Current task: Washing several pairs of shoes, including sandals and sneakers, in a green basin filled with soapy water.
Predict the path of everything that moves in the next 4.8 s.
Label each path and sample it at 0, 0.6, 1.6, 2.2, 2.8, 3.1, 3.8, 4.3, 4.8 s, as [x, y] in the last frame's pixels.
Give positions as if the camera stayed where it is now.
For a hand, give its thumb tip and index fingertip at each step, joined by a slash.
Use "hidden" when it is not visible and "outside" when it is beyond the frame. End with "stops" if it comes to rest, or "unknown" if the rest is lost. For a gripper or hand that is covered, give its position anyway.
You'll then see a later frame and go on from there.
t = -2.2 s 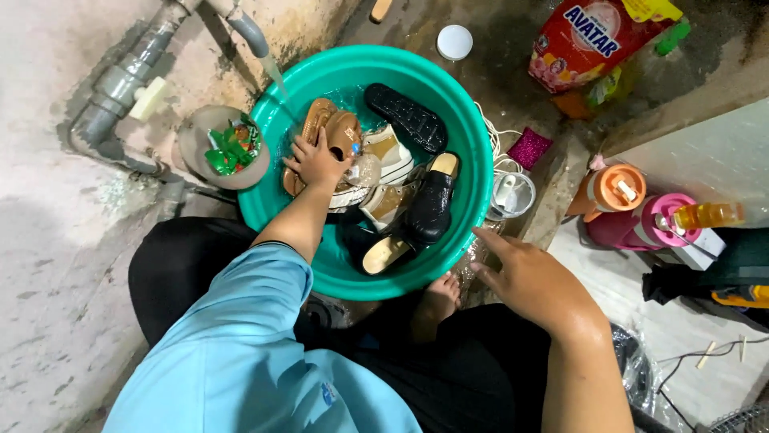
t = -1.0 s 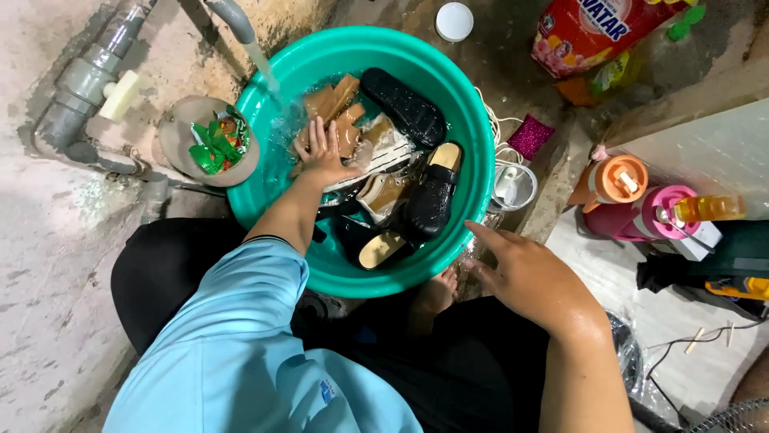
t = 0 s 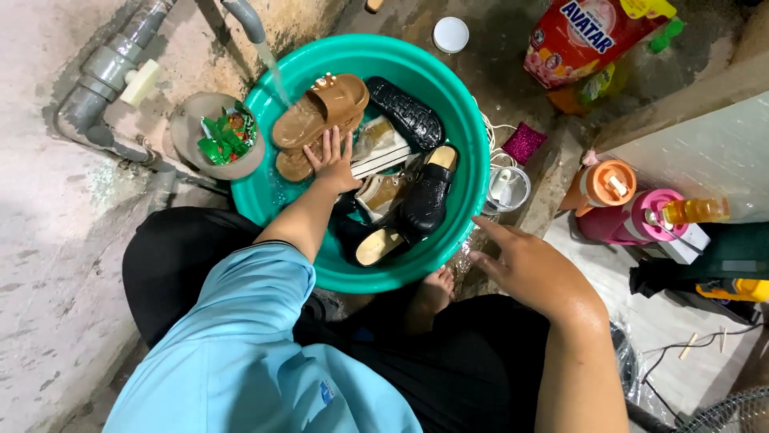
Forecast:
tan slide sandal: [320, 109] [320, 109] [320, 109] [323, 114] [324, 105] [317, 115] [320, 112] [310, 134] [305, 133]
tan slide sandal: [308, 154] [325, 153] [325, 153] [345, 142] [342, 133] [334, 137] [339, 130] [332, 146] [330, 148]
cream tap valve handle: [141, 82] [141, 82] [165, 63] [146, 90] stops
left hand: [361, 181]/[348, 133] [289, 97]/[284, 93] [159, 124]/[175, 86] [336, 161]/[349, 128] [325, 155]/[333, 120] [322, 160]/[322, 125] [339, 157]/[319, 120] [343, 172]/[311, 145] [338, 174]/[308, 139]
right hand: [476, 258]/[474, 219] [480, 267]/[473, 225] [477, 281]/[473, 235] [485, 286]/[479, 242] [476, 261]/[470, 223] [465, 251]/[459, 216] [465, 249]/[464, 213] [471, 257]/[466, 221] [473, 262]/[467, 225]

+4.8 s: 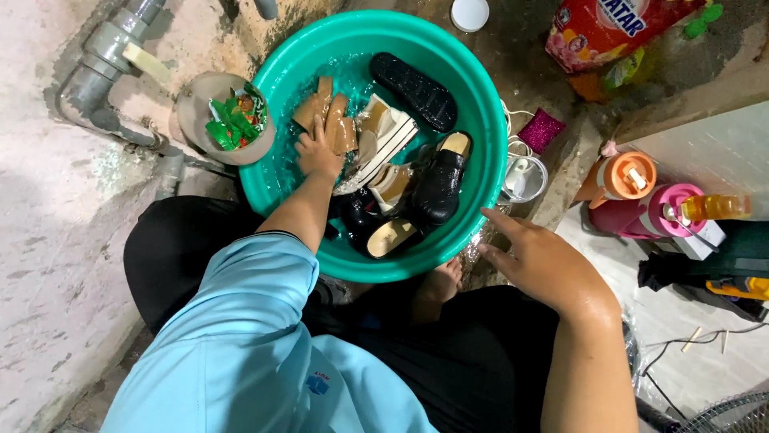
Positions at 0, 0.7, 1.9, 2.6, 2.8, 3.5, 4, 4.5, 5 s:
tan and white high-top sneaker: [392, 185] [392, 185] [392, 185] [398, 184] [397, 181] [414, 112] [443, 113] [454, 102] [449, 95]
tan and white high-top sneaker: [377, 142] [387, 135] [382, 135] [362, 183] stops
left hand: [345, 154]/[314, 117] [378, 165]/[380, 139] [386, 160]/[381, 126] [394, 189]/[389, 185] [400, 187]/[392, 176] [393, 126]/[389, 106] [411, 129]/[405, 108] [411, 100]/[437, 69] [400, 91]/[436, 81]
right hand: [487, 253]/[482, 213] [492, 399]/[469, 399] outside [505, 294]/[514, 260] [504, 260]/[510, 219] [521, 265]/[522, 214] [543, 241]/[547, 199] [525, 228]/[528, 192] [506, 222]/[507, 185]

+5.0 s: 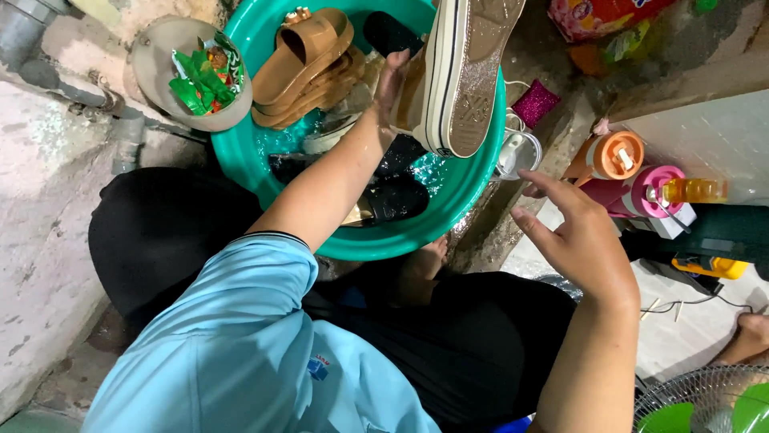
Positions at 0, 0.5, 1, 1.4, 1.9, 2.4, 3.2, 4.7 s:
tan slide sandal: [300, 58] [300, 58] [300, 58] [300, 58] [300, 58] [309, 50] [392, 27] [447, 94]
tan and white high-top sneaker: [459, 66] [467, 72] [479, 50] [433, 58] [381, 99] stops
left hand: [405, 58]/[446, 48] [398, 44]/[455, 46] [426, 44]/[464, 39] [418, 75]/[424, 53] [366, 117]/[364, 100] [318, 46]/[303, 38] outside [443, 103]/[435, 103]
right hand: [516, 213]/[519, 173] [516, 216]/[519, 176] [516, 220]/[516, 185] [518, 227]/[518, 191] [514, 228]/[513, 191] [508, 227]/[509, 191] [514, 226]/[514, 192] [521, 150]/[518, 157]

